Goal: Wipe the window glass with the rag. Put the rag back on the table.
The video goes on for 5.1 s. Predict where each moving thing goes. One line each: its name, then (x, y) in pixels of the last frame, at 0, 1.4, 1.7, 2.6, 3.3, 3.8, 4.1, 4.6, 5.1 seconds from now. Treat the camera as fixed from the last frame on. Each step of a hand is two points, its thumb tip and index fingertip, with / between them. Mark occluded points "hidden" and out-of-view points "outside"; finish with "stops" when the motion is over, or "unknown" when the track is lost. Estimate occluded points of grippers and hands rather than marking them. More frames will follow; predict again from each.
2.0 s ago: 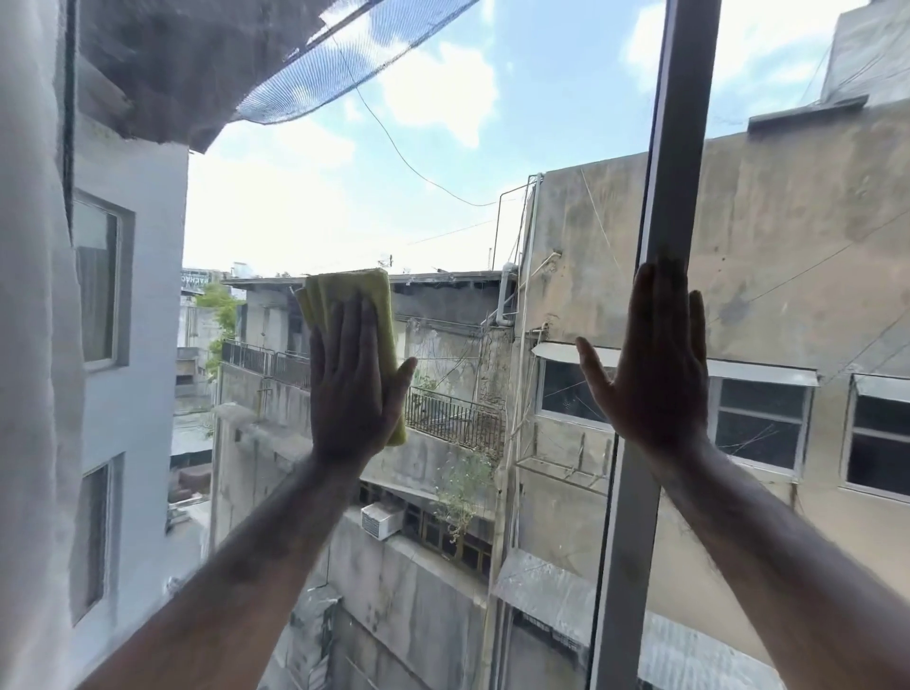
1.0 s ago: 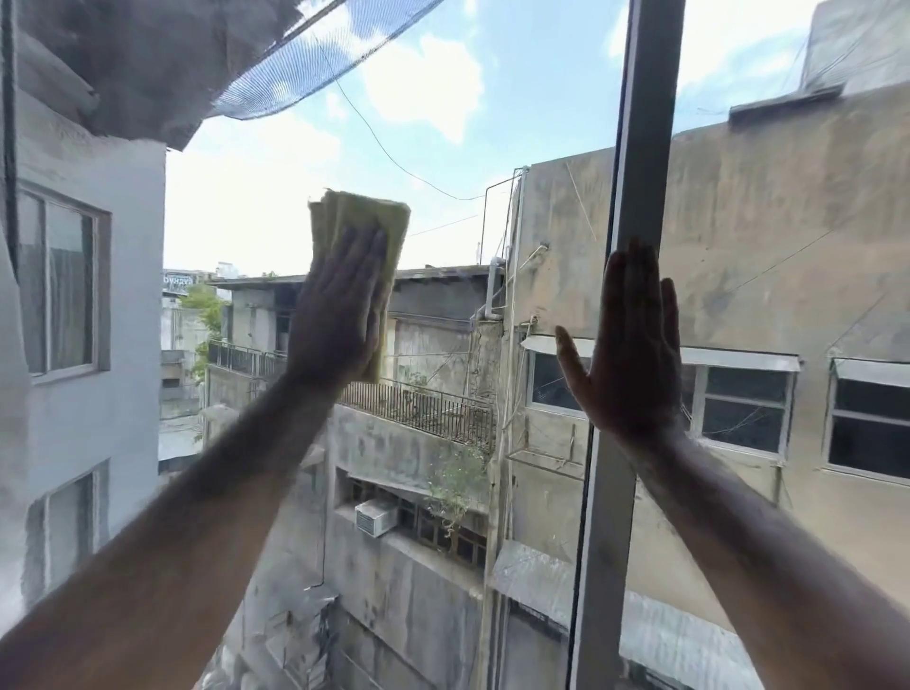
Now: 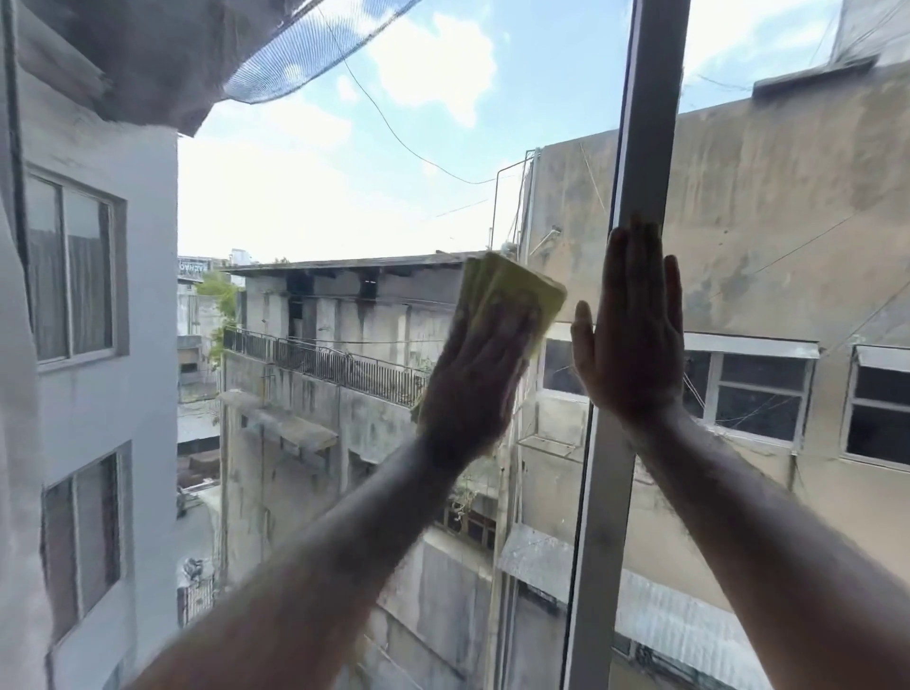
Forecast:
folded green rag: (496, 330) (368, 305) (355, 275) (367, 309) (418, 295) (411, 322) (427, 354) (410, 555) outside
left hand: (509, 348)/(530, 307) (379, 341)/(388, 298) (399, 257)/(363, 212) (413, 301)/(380, 258) (424, 297)/(430, 260) (407, 260)/(431, 217) (400, 302)/(416, 266) (342, 525)/(329, 520) outside
right hand: (594, 302)/(636, 232) (585, 304)/(637, 232) (587, 305)/(634, 233) (592, 302)/(636, 235) (590, 302)/(637, 235) (582, 309)/(633, 237) (514, 347)/(572, 256) (472, 564)/(475, 553) outside

